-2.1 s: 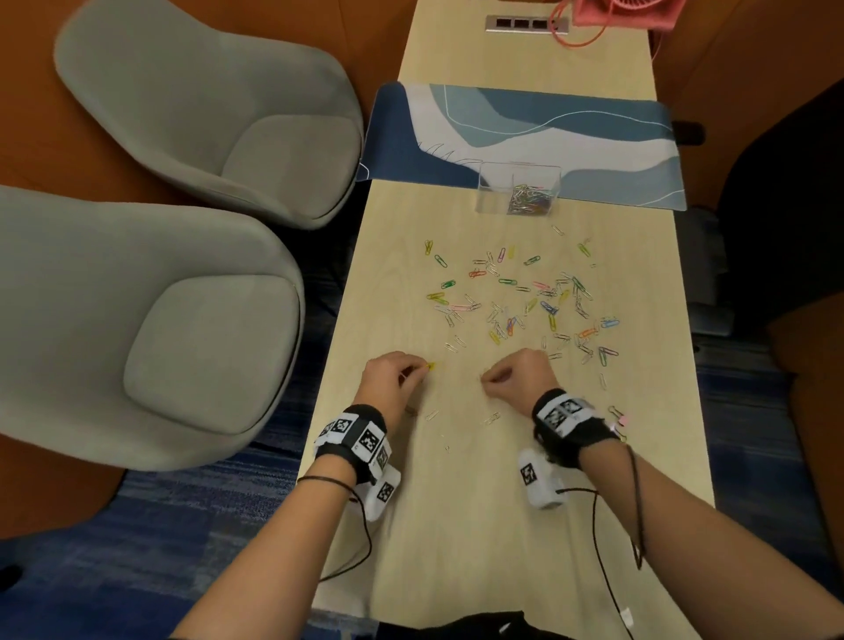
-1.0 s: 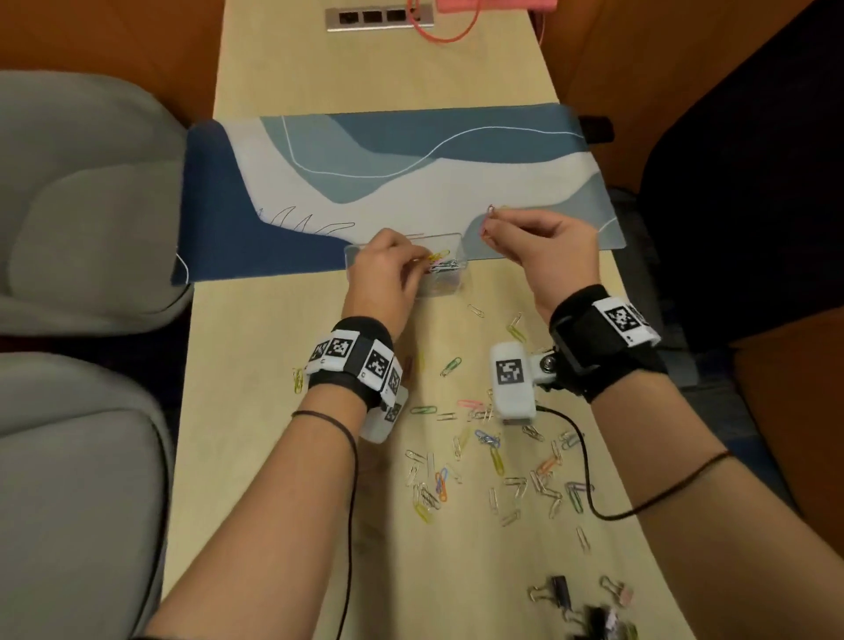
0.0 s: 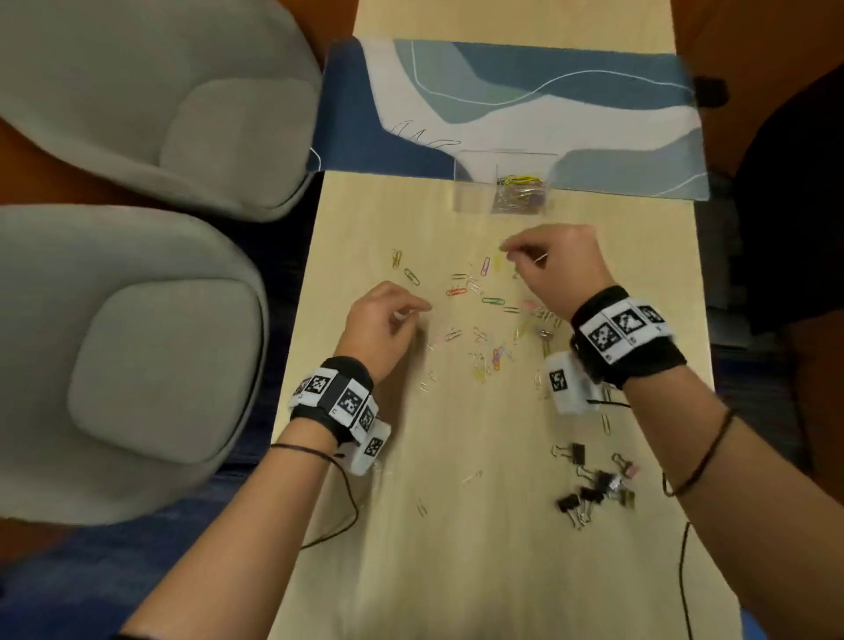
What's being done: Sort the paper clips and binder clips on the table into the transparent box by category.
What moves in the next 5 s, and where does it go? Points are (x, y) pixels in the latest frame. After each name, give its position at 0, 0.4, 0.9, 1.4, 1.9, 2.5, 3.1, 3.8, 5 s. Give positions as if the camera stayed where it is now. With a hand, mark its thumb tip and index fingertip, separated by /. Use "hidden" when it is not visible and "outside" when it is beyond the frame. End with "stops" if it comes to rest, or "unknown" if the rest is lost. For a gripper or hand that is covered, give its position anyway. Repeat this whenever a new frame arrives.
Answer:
silver paper clips: (422, 508) (422, 508) (422, 508) hidden hidden hidden (513, 171) (505, 160) hidden
silver paper clips: (472, 476) (450, 488) (422, 502) hidden hidden hidden (617, 168) (536, 158) hidden
left hand: (414, 313)/(430, 308) (347, 490)/(342, 460) (376, 496)/(373, 451) (378, 492)/(375, 480) (363, 476)/(376, 467) (373, 435)/(376, 434) (507, 185)/(508, 193) (501, 161)/(501, 162) (387, 438)/(388, 436)
right hand: (519, 248)/(504, 245) (489, 482)/(474, 465) (422, 520)/(416, 469) (466, 547)/(444, 536) (429, 512)/(419, 513) (467, 444)/(472, 437) (613, 180)/(624, 170) (542, 163)/(535, 159) (486, 387)/(480, 361)

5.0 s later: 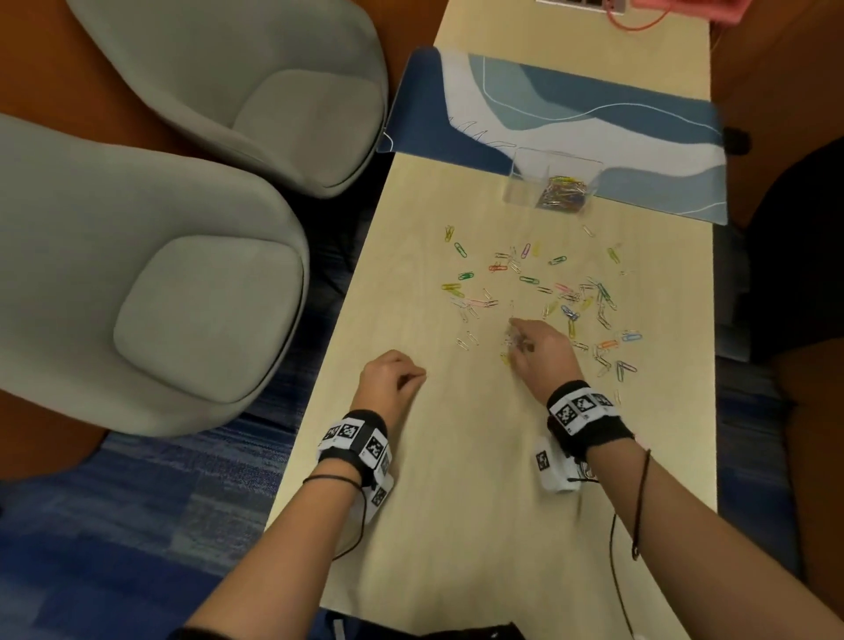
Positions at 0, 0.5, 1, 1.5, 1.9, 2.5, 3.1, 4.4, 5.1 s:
yellow and green paper clips: (452, 288) (452, 288) (452, 288) (494, 252) (527, 223) (577, 181) hidden hidden hidden
bunch of yellow and mixed paper clips: (516, 342) (519, 340) (523, 338) (526, 336) (603, 207) (621, 175) (567, 175) hidden hidden
green and mixed paper clips: hidden hidden hidden hidden hidden hidden hidden (472, 346) (452, 350)
red and silver paper clips: hidden hidden hidden hidden hidden hidden hidden (508, 353) (533, 331)
left hand: (424, 380)/(424, 379) (466, 354)/(484, 329) (465, 335)/(466, 334) (445, 323)/(462, 323) (523, 224)/(523, 227) (578, 176)/(581, 167) (503, 173)/(516, 168) (467, 356)/(467, 353) (447, 358)/(455, 352)
right hand: (516, 350)/(512, 328) (509, 373)/(505, 339) (522, 363)/(505, 364) (527, 333)/(527, 326) (608, 206)/(608, 201) (624, 172)/(629, 167) (581, 164)/(570, 164) (501, 372)/(524, 342) (514, 368)/(498, 368)

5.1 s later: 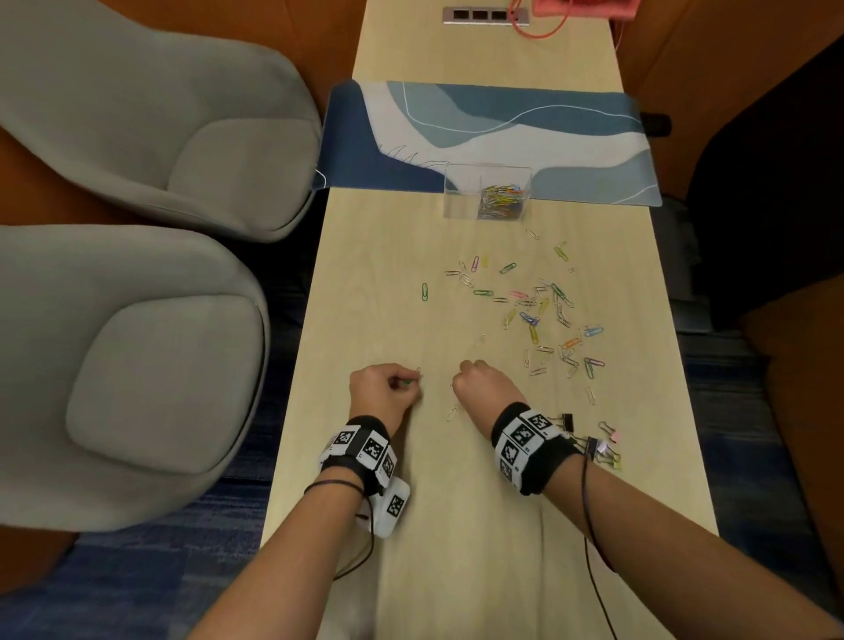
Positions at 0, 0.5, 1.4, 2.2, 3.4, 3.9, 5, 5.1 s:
green and mixed paper clips: (417, 379) (420, 312) (518, 175) hidden hidden hidden hidden hidden
red and silver paper clips: (493, 345) (508, 325) (569, 168) (503, 183) hidden hidden hidden hidden
yellow paper clips: hidden (419, 388) (419, 388) (419, 388) (429, 408) (428, 389) (508, 166) (508, 172)
bunch of pink paper clips: hidden hidden hidden hidden (459, 404) hidden (594, 162) (583, 166)
left hand: (414, 388)/(421, 380) (417, 320)/(417, 314) (520, 173)/(517, 170) (429, 264)/(448, 243) (423, 417)/(424, 406) (421, 386)/(421, 387) (503, 165)/(506, 165) (503, 171)/(506, 170)
right hand: (482, 385)/(467, 388) (510, 332)/(510, 325) (574, 165)/(580, 157) (512, 179)/(507, 184) (491, 456)/(464, 421) (500, 387)/(486, 389) (604, 165)/(604, 157) (592, 168)/(593, 161)

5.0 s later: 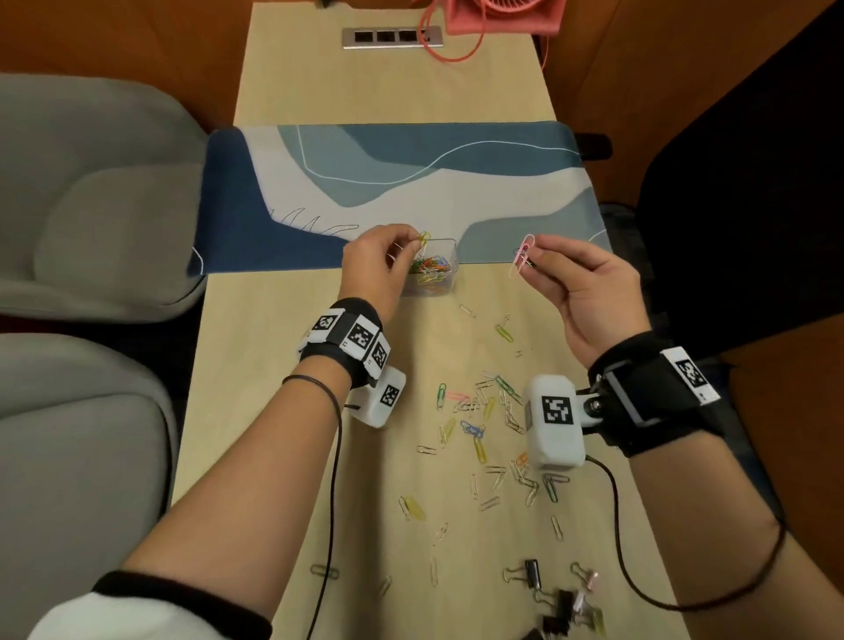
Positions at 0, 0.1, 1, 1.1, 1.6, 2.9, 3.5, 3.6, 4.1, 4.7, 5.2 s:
bunch of pink paper clips: (524, 252) (511, 253) (415, 266) (415, 266) hidden hidden hidden hidden hidden hidden hidden
bunch of green and silver paper clips: hidden hidden hidden hidden (324, 521) (410, 554) (389, 538) (392, 540) (383, 367) (434, 245) hidden
bunch of yellow and silver paper clips: hidden hidden hidden hidden hidden (458, 533) (444, 557) (445, 555) (460, 491) (478, 255) (423, 253)
left hand: (414, 244)/(419, 243) (417, 249)/(421, 247) (367, 389)/(376, 385) (372, 419)/(384, 412) (330, 562)/(341, 511) (438, 628)/(431, 549) (394, 572)/(405, 565) (392, 568)/(402, 559) (385, 387)/(380, 376) (431, 253)/(435, 243) (393, 255)/(394, 260)
right hand: (537, 256)/(536, 243) (523, 257)/(524, 245) (421, 248)/(411, 240) (425, 254)/(413, 246) (449, 540)/(410, 504) (488, 565)/(459, 509) (469, 595)/(442, 543) (469, 585)/(445, 553) (461, 489)/(460, 481) (485, 250)/(490, 240) (435, 247)/(421, 243)

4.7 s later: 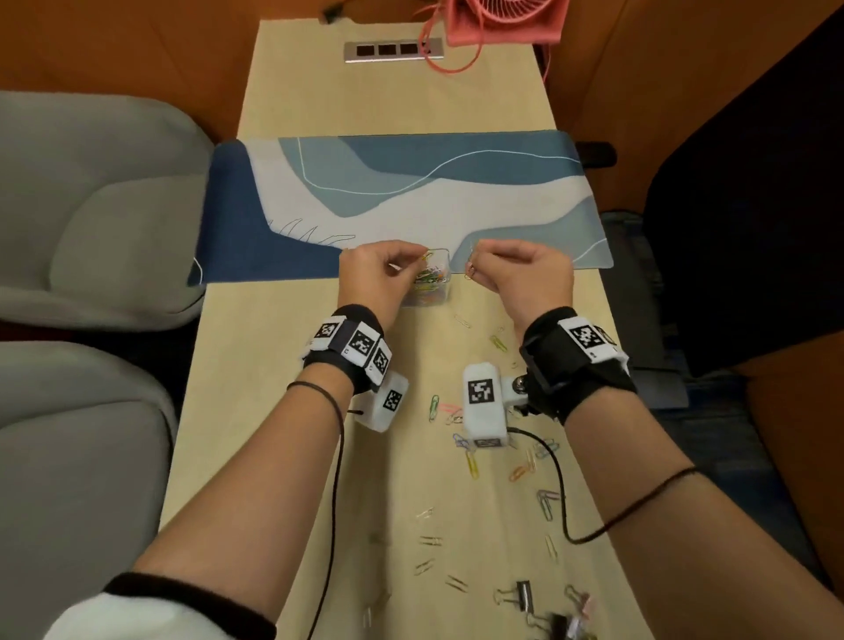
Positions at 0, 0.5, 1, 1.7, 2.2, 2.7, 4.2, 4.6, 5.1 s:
transparent plastic box: (419, 277) (399, 278) stops
bunch of yellow and silver paper clips: (468, 267) (414, 264) hidden hidden hidden hidden hidden hidden hidden
bunch of silver paper clips: hidden (425, 556) (425, 556) (425, 556) (428, 551) (428, 527) (426, 250) hidden hidden
green and pink paper clips: (547, 501) (547, 501) (537, 499) (523, 496) (517, 495) hidden (515, 272) (453, 242) (419, 253)
left hand: (423, 264)/(427, 253) (384, 267)/(385, 271) (374, 444)/(372, 432) (394, 590)/(377, 538) (462, 592)/(410, 538) (450, 551)/(433, 505) (422, 245)/(425, 235) (401, 262)/(410, 252) (398, 274)/(399, 264)
right hand: (474, 261)/(480, 251) (426, 258)/(413, 254) (490, 353)/(482, 353) (539, 529)/(533, 518) (547, 551)/(530, 513) (525, 548)/(501, 488) (527, 283)/(525, 267) (467, 256)/(466, 239) (422, 253)/(417, 252)

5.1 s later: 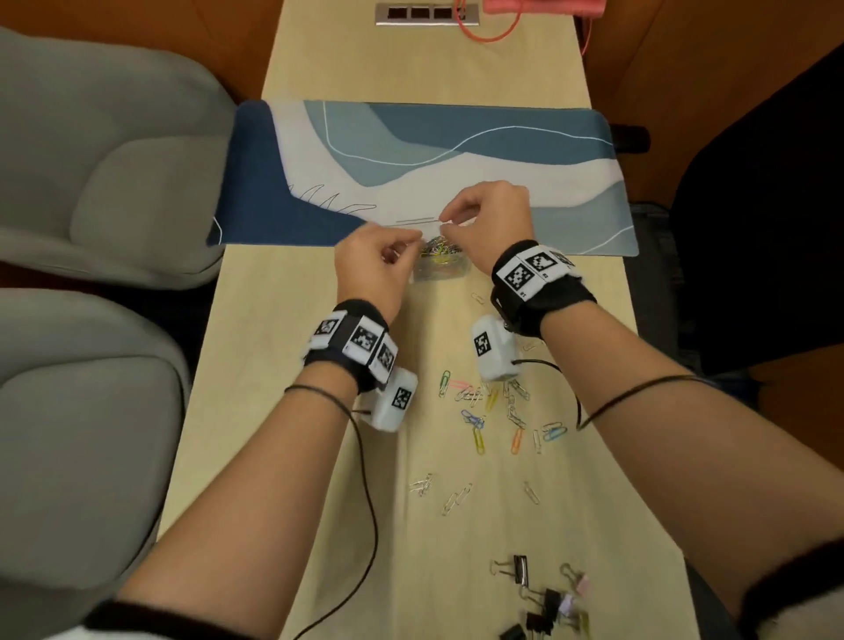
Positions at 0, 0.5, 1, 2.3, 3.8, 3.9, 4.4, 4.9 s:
bunch of silver paper clips: (439, 492) (439, 492) hidden hidden (446, 238) (451, 238) hidden hidden
orange and blue paper clips: (533, 437) (533, 437) (499, 445) hidden (546, 276) (531, 247) (440, 219) hidden
left hand: (420, 245)/(421, 236) (429, 330)/(443, 323) (471, 530)/(438, 467) (451, 491)/(453, 488) (454, 234)/(452, 223) (454, 232)/(450, 224) (412, 245)/(414, 241) (442, 337)/(437, 324)
right hand: (446, 226)/(440, 224) (576, 381)/(550, 382) (532, 459)/(497, 425) (520, 466)/(501, 462) (539, 290)/(542, 278) (529, 263)/(533, 249) (446, 234)/(434, 220) (469, 236)/(454, 232)

